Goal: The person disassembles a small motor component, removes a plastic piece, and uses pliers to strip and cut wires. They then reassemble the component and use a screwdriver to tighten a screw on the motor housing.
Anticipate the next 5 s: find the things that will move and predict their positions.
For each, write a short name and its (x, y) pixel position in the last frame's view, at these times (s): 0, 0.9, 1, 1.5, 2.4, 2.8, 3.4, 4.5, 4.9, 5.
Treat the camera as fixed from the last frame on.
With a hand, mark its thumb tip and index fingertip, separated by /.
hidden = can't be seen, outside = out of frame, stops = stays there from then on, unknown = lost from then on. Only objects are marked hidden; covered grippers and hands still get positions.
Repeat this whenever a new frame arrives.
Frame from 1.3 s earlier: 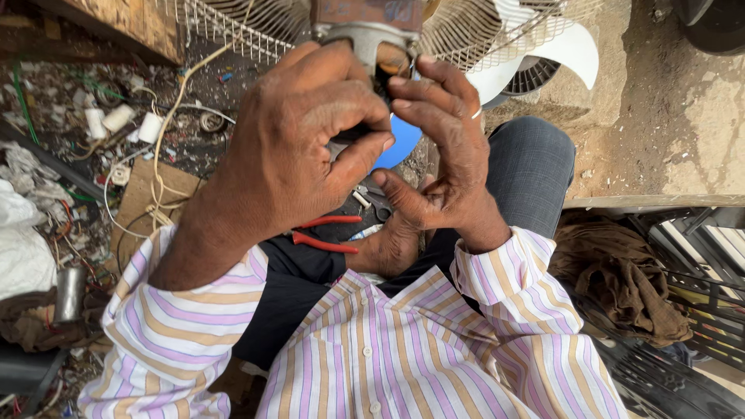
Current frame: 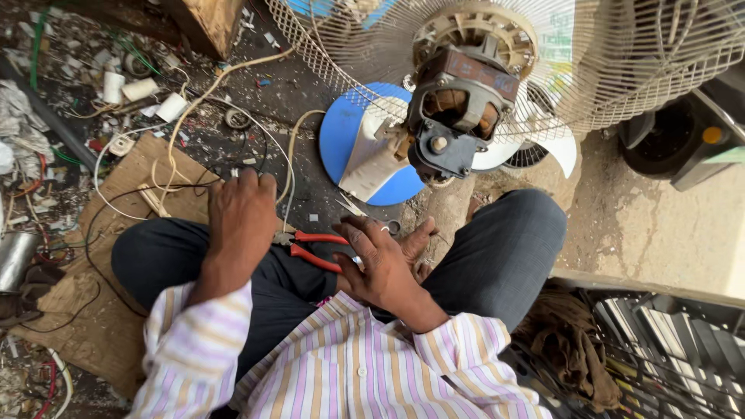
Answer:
blue-handled screwdriver: hidden (566, 227) (591, 207) (536, 104) (529, 94) (525, 97) (516, 69) (459, 48) (490, 51) (590, 73)
left hand: (262, 195)/(263, 193) (434, 210)/(449, 170) (444, 221)/(451, 169) (430, 201)/(451, 163) (423, 196)/(447, 163) (424, 193)/(445, 161) (421, 190)/(442, 162) stops
right hand: (339, 256)/(339, 223) (551, 237)/(554, 218) (572, 221)/(603, 194) (513, 124)/(662, 69) (516, 118)/(650, 27) (499, 117)/(624, 29) (480, 30)/outside (472, 66)/outside (498, 41)/outside (556, 70)/outside

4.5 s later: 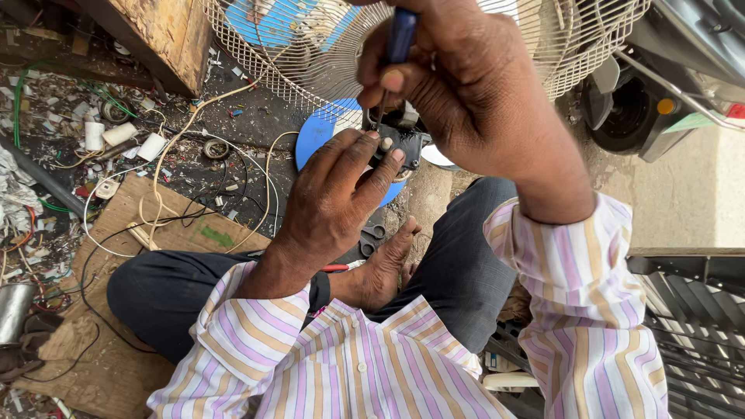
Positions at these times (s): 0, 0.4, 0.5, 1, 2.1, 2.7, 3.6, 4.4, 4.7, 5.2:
blue-handled screwdriver: (393, 61) (415, 59) (486, 67) (480, 134) (478, 140) (461, 135) hidden hidden hidden hidden
left hand: (386, 188)/(400, 154) (389, 186)/(401, 158) (387, 186)/(400, 157) (389, 184)/(394, 160) (381, 182)/(391, 157) (377, 179)/(390, 154) (264, 150)/(257, 134) (415, 212)/(433, 221) (391, 120)/(401, 125) (395, 196)/(405, 199)
right hand: (405, 73)/outside (420, 51)/outside (461, 68)/outside (466, 144)/(515, 80) (449, 139)/(445, 107) (438, 118)/(439, 77) (405, 228)/(391, 207) (399, 189)/(389, 174) stops

